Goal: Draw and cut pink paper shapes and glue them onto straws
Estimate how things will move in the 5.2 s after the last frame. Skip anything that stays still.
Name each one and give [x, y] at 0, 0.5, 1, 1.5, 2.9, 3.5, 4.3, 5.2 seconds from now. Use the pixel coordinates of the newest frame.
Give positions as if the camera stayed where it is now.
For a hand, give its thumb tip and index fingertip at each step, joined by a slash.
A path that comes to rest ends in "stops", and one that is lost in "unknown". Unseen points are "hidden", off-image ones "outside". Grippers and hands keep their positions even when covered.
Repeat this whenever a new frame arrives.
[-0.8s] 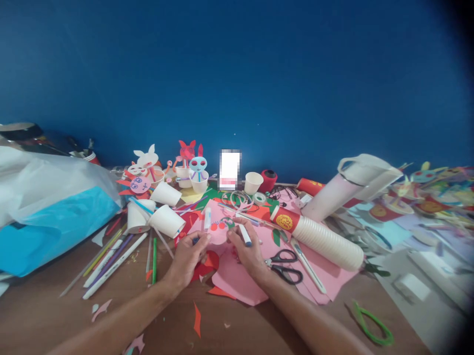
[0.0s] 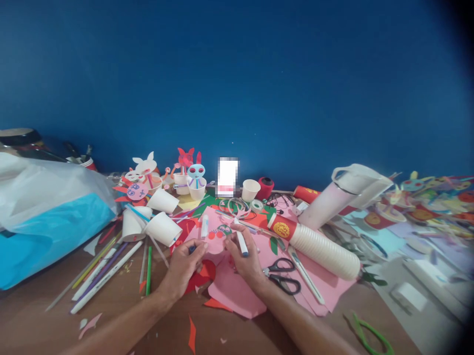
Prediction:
white marker with blue end: [242, 244] [242, 243] [255, 232] [249, 235] [257, 231] [246, 238] [239, 243] [240, 245]
dark blue marker cap: [192, 249] [193, 250] [191, 259] [196, 249] hidden hidden hidden [191, 284]
pink paper face cutout with red eyes: [216, 242] [216, 242] [232, 226] [226, 231] [235, 225] [225, 234] [216, 242] [217, 243]
left hand: [210, 243]/[204, 252] [211, 244]/[205, 254] [209, 249]/[199, 270] [206, 250]/[209, 251] [213, 276]/[221, 260] [214, 277]/[221, 268] [211, 286]/[218, 274] [202, 272]/[210, 270]
right hand: [229, 240]/[231, 230] [229, 241]/[231, 230] [242, 227]/[245, 219] [236, 231]/[239, 222] [245, 225]/[248, 217] [237, 233]/[238, 223] [231, 240]/[230, 228] [232, 240]/[231, 229]

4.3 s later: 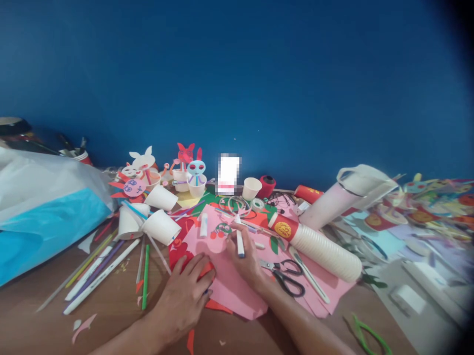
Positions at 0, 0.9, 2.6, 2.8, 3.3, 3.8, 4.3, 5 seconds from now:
white marker with blue end: [240, 244] [241, 245] [258, 247] [257, 258] [233, 295] [229, 296] [228, 298] [264, 242]
dark blue marker cap: hidden [190, 286] hidden [197, 280] [198, 281] [200, 284] [211, 269] [229, 244]
pink paper face cutout with red eyes: [216, 242] [217, 242] [217, 253] stops
left hand: [211, 286]/[217, 275] [202, 273]/[210, 271] [205, 277]/[219, 268] [204, 272]/[214, 266] [196, 283]/[208, 260] [206, 287]/[212, 272] [204, 295]/[216, 276] [215, 281]/[220, 259]
right hand: [231, 240]/[231, 228] [232, 240]/[232, 229] [249, 244]/[240, 228] [249, 255]/[237, 253] [228, 298]/[225, 293] [225, 300]/[219, 296] [226, 301]/[212, 304] [254, 245]/[249, 243]

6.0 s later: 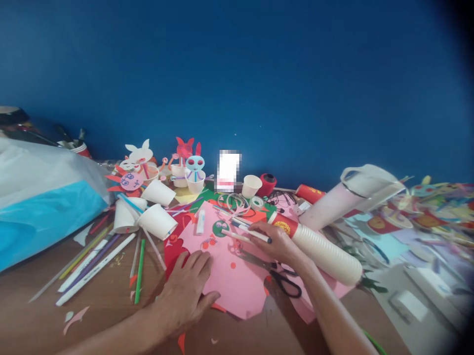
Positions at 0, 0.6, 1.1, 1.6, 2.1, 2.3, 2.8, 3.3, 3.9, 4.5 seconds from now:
white marker with blue end: [255, 234] [246, 238] [230, 270] [237, 272] [258, 238] [235, 264] [231, 267] [239, 251] [238, 254] [236, 254]
dark blue marker cap: [236, 224] [219, 248] [199, 284] [203, 291] [205, 279] [205, 280] [207, 278] [207, 278] [204, 274] [202, 275]
left hand: [216, 291]/[216, 261] [205, 270]/[211, 261] [210, 284]/[205, 290] [208, 298]/[202, 311] [206, 278]/[207, 283] [207, 279]/[208, 282] [209, 279]/[209, 283] [208, 279]/[209, 282] [205, 275]/[208, 280] [205, 276]/[207, 278]
right hand: [252, 236]/[249, 229] [244, 237]/[241, 239] [212, 280]/[212, 277] [225, 275]/[226, 278] [243, 235]/[236, 228] [230, 255]/[219, 247] [230, 259]/[218, 252] [226, 249]/[218, 243] [226, 250]/[219, 244] [226, 252]/[225, 257]

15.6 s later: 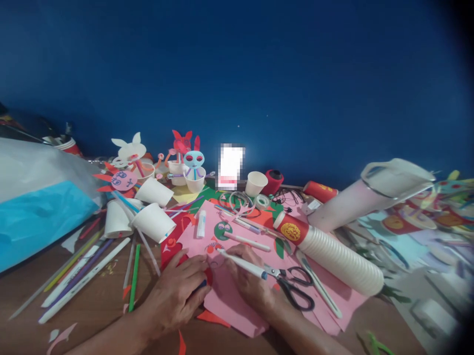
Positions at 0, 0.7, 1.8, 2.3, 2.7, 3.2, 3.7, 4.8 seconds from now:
white marker with blue end: [245, 264] [242, 265] [236, 269] [247, 260] [238, 266] [236, 268] [239, 268] [232, 271]
right hand: [230, 259]/[226, 259] [229, 261]/[229, 266] [223, 265]/[226, 269] [231, 257]/[230, 259] [226, 263]/[226, 268] [224, 264]/[225, 268] [232, 265]/[221, 254] [229, 273]/[216, 256]

